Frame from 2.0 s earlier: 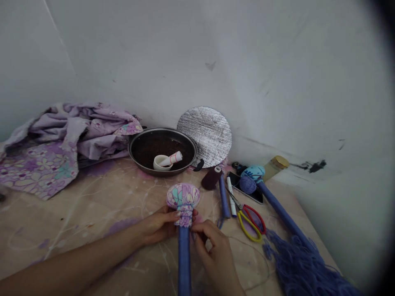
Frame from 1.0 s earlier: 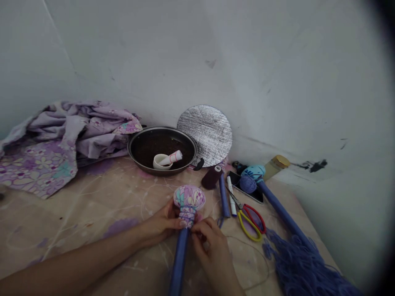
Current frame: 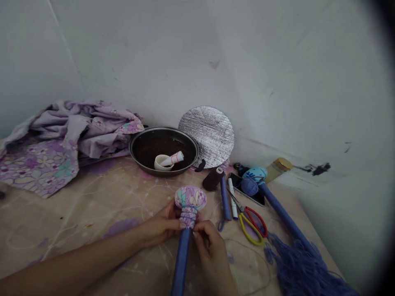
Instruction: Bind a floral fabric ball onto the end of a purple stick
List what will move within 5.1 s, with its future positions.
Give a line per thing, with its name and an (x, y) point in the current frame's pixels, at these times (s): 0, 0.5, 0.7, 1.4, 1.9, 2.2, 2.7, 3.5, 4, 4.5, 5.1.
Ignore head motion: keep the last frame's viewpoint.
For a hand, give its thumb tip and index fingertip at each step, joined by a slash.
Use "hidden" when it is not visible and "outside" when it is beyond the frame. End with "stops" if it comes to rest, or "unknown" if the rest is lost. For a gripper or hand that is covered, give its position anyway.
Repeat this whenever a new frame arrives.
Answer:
right hand: (197, 232)/(194, 237) (196, 231)/(196, 231) (196, 232)/(195, 235) (194, 232)/(196, 234) (195, 231)/(197, 233) (195, 228)/(198, 228) (196, 230)/(198, 230) (196, 230)/(196, 234) (196, 228)/(195, 237) stops

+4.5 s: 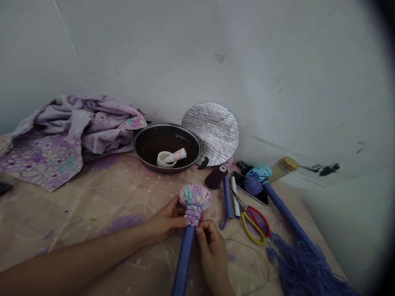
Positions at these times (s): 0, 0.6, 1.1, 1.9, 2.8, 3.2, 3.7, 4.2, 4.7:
right hand: (199, 226)/(198, 236) (200, 227)/(198, 234) (201, 231)/(195, 232) (201, 230)/(195, 231) (197, 227)/(198, 227) (199, 227)/(202, 223) (199, 228)/(197, 234) stops

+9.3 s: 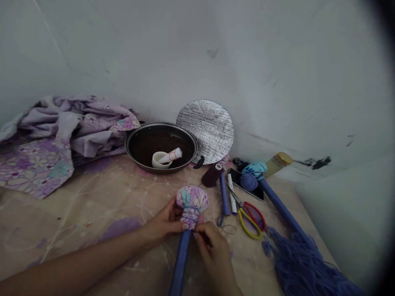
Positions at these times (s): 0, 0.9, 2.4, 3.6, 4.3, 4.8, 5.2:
sewing needle with dark thread: (194, 231) (194, 232) (194, 230) (218, 234) (195, 233) stops
right hand: (199, 235)/(193, 238) (197, 234)/(194, 237) (198, 232)/(195, 232) (222, 239)/(221, 240) (200, 237)/(193, 241) stops

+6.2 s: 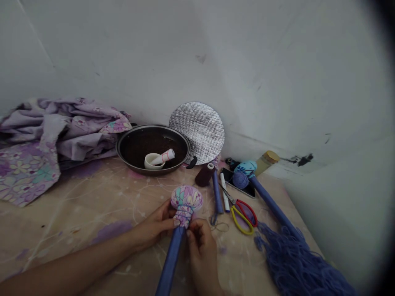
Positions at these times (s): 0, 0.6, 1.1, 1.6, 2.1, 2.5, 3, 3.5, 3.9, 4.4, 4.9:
right hand: (191, 230)/(188, 232) (191, 231)/(188, 232) (192, 233)/(187, 232) (192, 235)/(187, 235) (193, 237)/(186, 236) (192, 237)/(185, 236) (192, 238)/(186, 238) (191, 233)/(187, 232) (191, 232)/(188, 233) (191, 232)/(189, 233) (195, 230)/(191, 232)

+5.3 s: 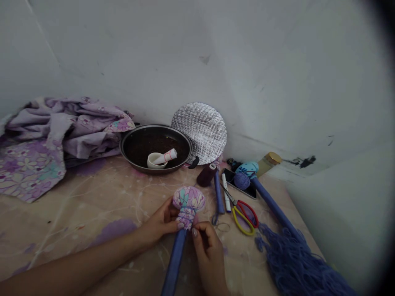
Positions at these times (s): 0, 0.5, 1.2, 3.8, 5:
purple stick with floral fabric ball: (185, 224) (185, 225) (185, 228) (184, 225) (172, 227)
sewing needle with dark thread: (193, 228) (191, 230) (196, 224) hidden (181, 231)
left hand: (185, 225)/(187, 200) (185, 225)/(187, 200) (186, 229)/(183, 196) (184, 218)/(182, 195) (178, 220)/(179, 206)

